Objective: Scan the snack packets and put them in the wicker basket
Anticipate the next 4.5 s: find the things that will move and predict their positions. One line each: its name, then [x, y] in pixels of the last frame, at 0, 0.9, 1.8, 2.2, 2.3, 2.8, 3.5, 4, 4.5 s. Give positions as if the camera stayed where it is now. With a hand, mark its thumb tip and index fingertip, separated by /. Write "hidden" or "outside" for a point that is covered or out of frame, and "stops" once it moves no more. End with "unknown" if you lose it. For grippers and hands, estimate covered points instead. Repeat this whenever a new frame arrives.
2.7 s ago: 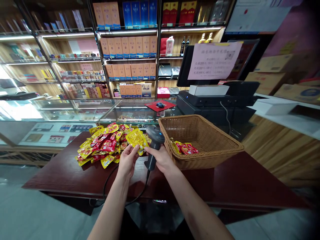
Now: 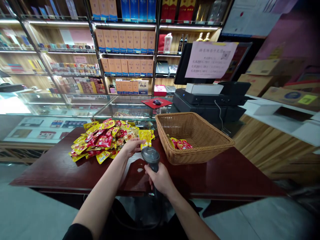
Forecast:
gray handheld barcode scanner: [152, 163] [200, 123] [196, 125] [163, 149] [159, 155] [155, 158] [153, 152] [157, 151] [156, 156]
yellow snack packet: [145, 138] [177, 117] [182, 138] stops
gold foil snack packet: hidden hidden hidden [131, 139] [131, 139] [133, 142] [139, 150] [144, 152] [141, 139]
left hand: [147, 141]/[143, 141] [181, 120]/[178, 120] [175, 118]/[167, 119] [139, 151]/[139, 149] [139, 153]/[139, 148] [139, 151]/[140, 152] [135, 154]/[129, 146] [145, 148]/[144, 148] [143, 140]/[140, 140]
right hand: [145, 166]/[147, 168] [188, 119]/[190, 117] [184, 123]/[188, 119] [153, 151]/[154, 148] [150, 158]/[151, 156] [147, 159]/[150, 157] [145, 158]/[148, 152] [150, 155]/[151, 151] [150, 162]/[149, 159]

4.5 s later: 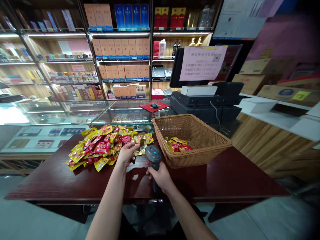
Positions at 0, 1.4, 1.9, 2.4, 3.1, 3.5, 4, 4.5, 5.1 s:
gray handheld barcode scanner: [154, 161] hidden hidden [150, 163] [165, 138] [206, 124] [214, 123] [191, 126] [155, 155]
gold foil snack packet: [138, 144] [141, 144] [141, 142] [140, 142] [146, 135] [182, 121] [171, 139] stops
left hand: [141, 144]/[138, 144] [142, 145]/[140, 143] [143, 143]/[140, 144] [142, 143]/[139, 143] [145, 136]/[145, 135] [196, 122]/[188, 122] [199, 119]/[189, 119] [155, 121]/[151, 119] [135, 160]/[134, 152]

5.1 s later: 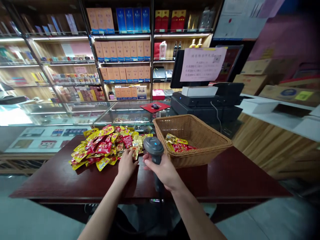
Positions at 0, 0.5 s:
left hand: [136, 160]/[135, 152] [134, 150]/[132, 150]

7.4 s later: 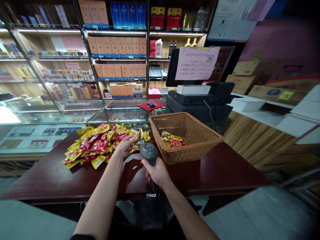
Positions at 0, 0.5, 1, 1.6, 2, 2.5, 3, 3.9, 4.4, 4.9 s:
gray handheld barcode scanner: [150, 158] [152, 156] [192, 117] [209, 120] [200, 121] [164, 147] [151, 160] [149, 161] [153, 154] hidden
gold foil snack packet: [137, 137] [137, 137] [168, 123] [173, 137] [173, 137] hidden hidden hidden hidden hidden
gold foil snack packet: hidden hidden hidden hidden [135, 145] [135, 145] [134, 140] [134, 165] [139, 150] [138, 142]
left hand: [139, 139]/[136, 137] [139, 136]/[136, 135] [173, 119]/[168, 117] [193, 118]/[184, 118] [177, 120]/[171, 118] [134, 149]/[132, 145] [138, 151]/[136, 143] [130, 155]/[132, 154] [139, 149]/[138, 146] [141, 143]/[140, 142]
right hand: [143, 159]/[144, 164] [144, 157]/[145, 160] [178, 116]/[183, 116] [198, 120]/[204, 118] [186, 121]/[192, 120] [153, 153]/[152, 152] [144, 165]/[145, 163] [139, 163]/[143, 161] [143, 155]/[145, 155] unknown

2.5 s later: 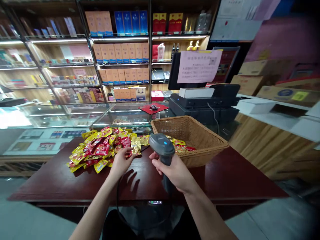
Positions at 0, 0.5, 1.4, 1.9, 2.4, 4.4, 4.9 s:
gray handheld barcode scanner: [164, 153] [152, 165] [150, 166] [154, 159] hidden [149, 168] [150, 159]
gold foil snack packet: [135, 147] [136, 144] [135, 170] [140, 155] [140, 147] [140, 149] [139, 145]
left hand: [135, 153]/[134, 149] [140, 155]/[138, 148] [131, 160]/[133, 159] [140, 154]/[139, 151] [142, 147]/[142, 146] [141, 148]/[140, 147] [139, 145]/[137, 144]
right hand: [153, 160]/[152, 158] [145, 170]/[146, 168] [140, 169]/[144, 167] [144, 161]/[147, 160] unknown

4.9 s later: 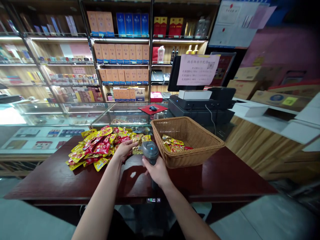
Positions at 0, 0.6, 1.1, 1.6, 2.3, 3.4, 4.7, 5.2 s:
gray handheld barcode scanner: [151, 157] [191, 121] [211, 127] [197, 131] [147, 153] [154, 145] hidden hidden
gold foil snack packet: [138, 144] [170, 123] [171, 140] [171, 140] hidden hidden hidden hidden
red snack packet: hidden hidden hidden hidden [105, 148] [139, 149] [140, 137] [141, 138]
left hand: [140, 144]/[138, 143] [177, 121]/[175, 119] [193, 126]/[185, 124] [160, 133]/[155, 132] [110, 150]/[104, 144] [131, 139]/[131, 141] [142, 138]/[139, 139] [143, 139]/[139, 140]
right hand: [143, 158]/[144, 158] [179, 119]/[185, 119] [199, 125]/[206, 125] [184, 126]/[187, 126] [138, 155]/[139, 157] [145, 146]/[147, 145] unknown

